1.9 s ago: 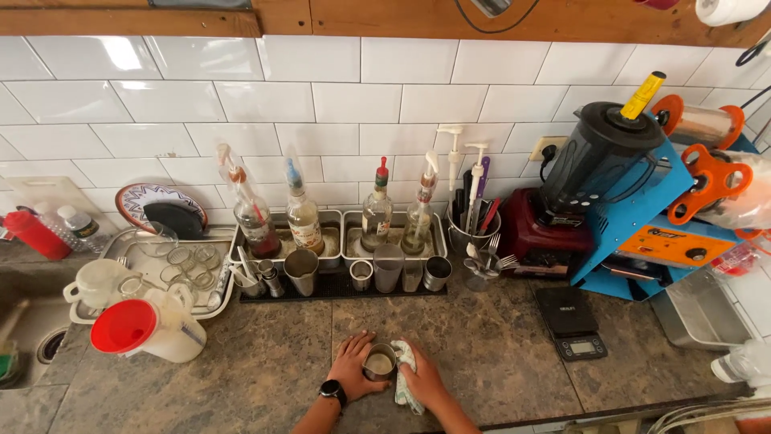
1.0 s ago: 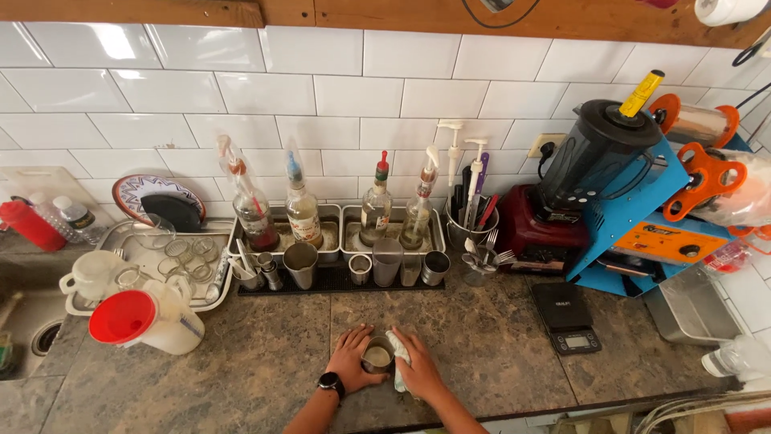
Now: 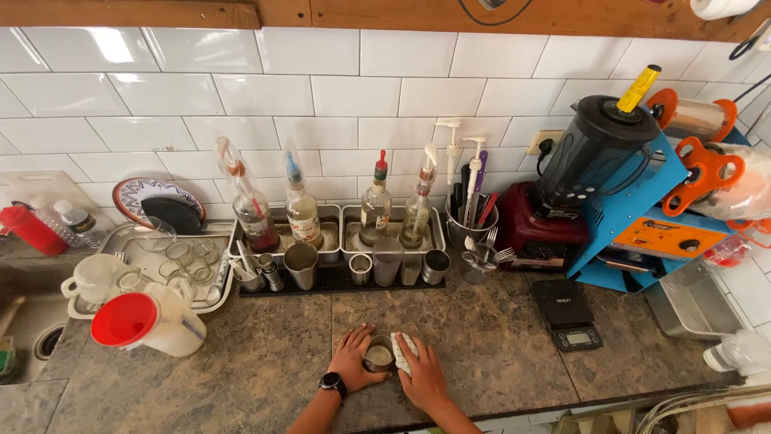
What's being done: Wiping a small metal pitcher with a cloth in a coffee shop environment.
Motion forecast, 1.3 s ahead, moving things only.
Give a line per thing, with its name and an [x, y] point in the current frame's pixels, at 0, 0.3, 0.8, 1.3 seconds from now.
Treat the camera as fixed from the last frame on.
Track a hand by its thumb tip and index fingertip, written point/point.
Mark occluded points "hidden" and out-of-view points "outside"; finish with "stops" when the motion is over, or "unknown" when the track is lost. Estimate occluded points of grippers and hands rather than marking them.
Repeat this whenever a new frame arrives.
white and green checked cloth: [402, 352] [401, 350] [408, 368] [411, 382]
right hand: [402, 367]/[396, 333] [402, 367]/[395, 331] [408, 360]/[406, 328] [406, 361]/[407, 370]

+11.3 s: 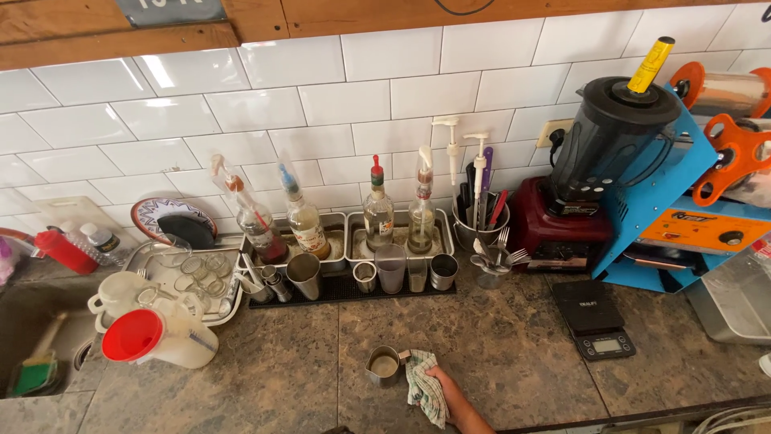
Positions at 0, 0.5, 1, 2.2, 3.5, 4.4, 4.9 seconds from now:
white and green checked cloth: [424, 386] [425, 385] [423, 383] [424, 378] [409, 394] [411, 398] [403, 400]
right hand: [430, 370]/[416, 375] [429, 369]/[415, 372] [429, 367]/[414, 368] [434, 360]/[417, 365] [408, 367]/[401, 364] [408, 373]/[402, 363] [402, 380]/[400, 365]

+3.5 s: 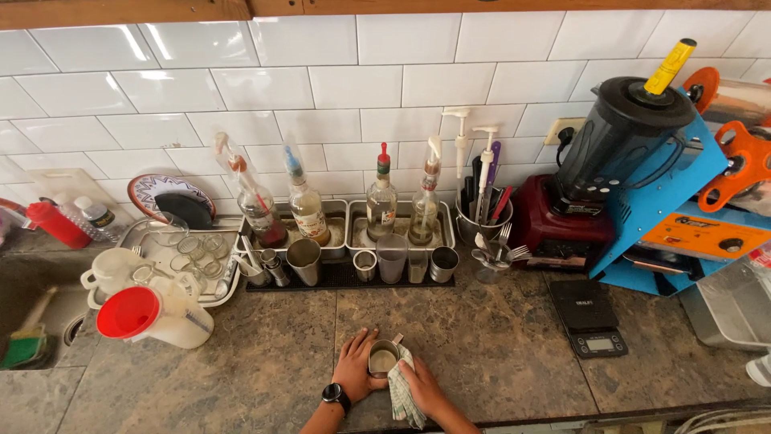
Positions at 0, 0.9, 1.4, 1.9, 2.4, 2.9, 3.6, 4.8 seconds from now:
white and green checked cloth: [404, 388] [405, 392] [397, 394] [393, 398] [395, 399] [396, 398] [397, 389] [433, 395]
right hand: [403, 361]/[396, 358] [403, 367]/[397, 357] [397, 374]/[396, 359] [398, 369]/[394, 374] [400, 371]/[396, 377] [400, 371]/[395, 376] [403, 366]/[397, 377] [456, 373]/[432, 372]

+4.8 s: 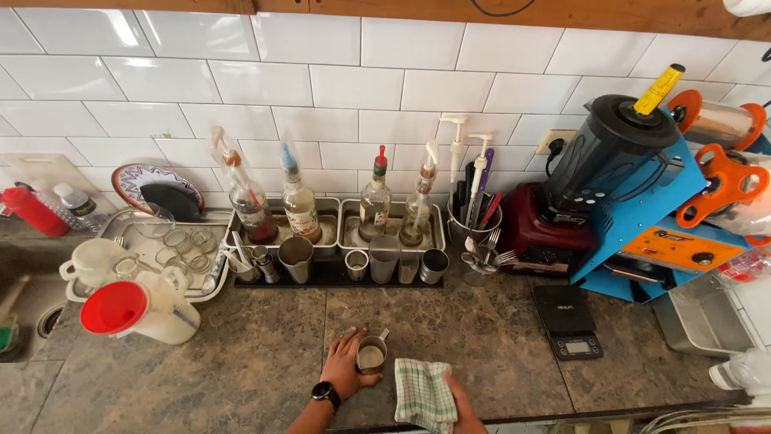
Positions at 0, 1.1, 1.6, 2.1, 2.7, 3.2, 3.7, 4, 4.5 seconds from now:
white and green checked cloth: [423, 392] [389, 369] [389, 379] [389, 377] [390, 382] [391, 385] [387, 386] [387, 399] [390, 394]
right hand: [445, 371]/[421, 370] [388, 353]/[381, 358] [386, 360]/[382, 347] [396, 355]/[392, 371] [395, 355]/[390, 352] [398, 356]/[393, 372] [398, 357]/[389, 371] [396, 368]/[390, 376] [400, 365]/[397, 383]

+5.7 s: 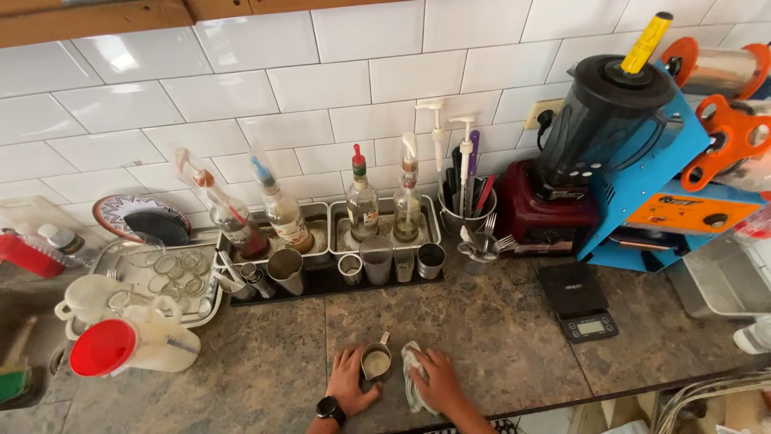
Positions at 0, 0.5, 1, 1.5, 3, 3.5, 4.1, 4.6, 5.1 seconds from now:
white and green checked cloth: [413, 377] [403, 382] [406, 376] [408, 375] [400, 374] [394, 381] [401, 380] [397, 384] [395, 386]
right hand: [409, 366]/[408, 346] [402, 356]/[400, 351] [408, 349]/[402, 348] [408, 349]/[403, 351] [408, 351]/[400, 345] [401, 362]/[393, 347] [413, 360]/[406, 355] [406, 360]/[405, 354] [403, 359]/[401, 352]

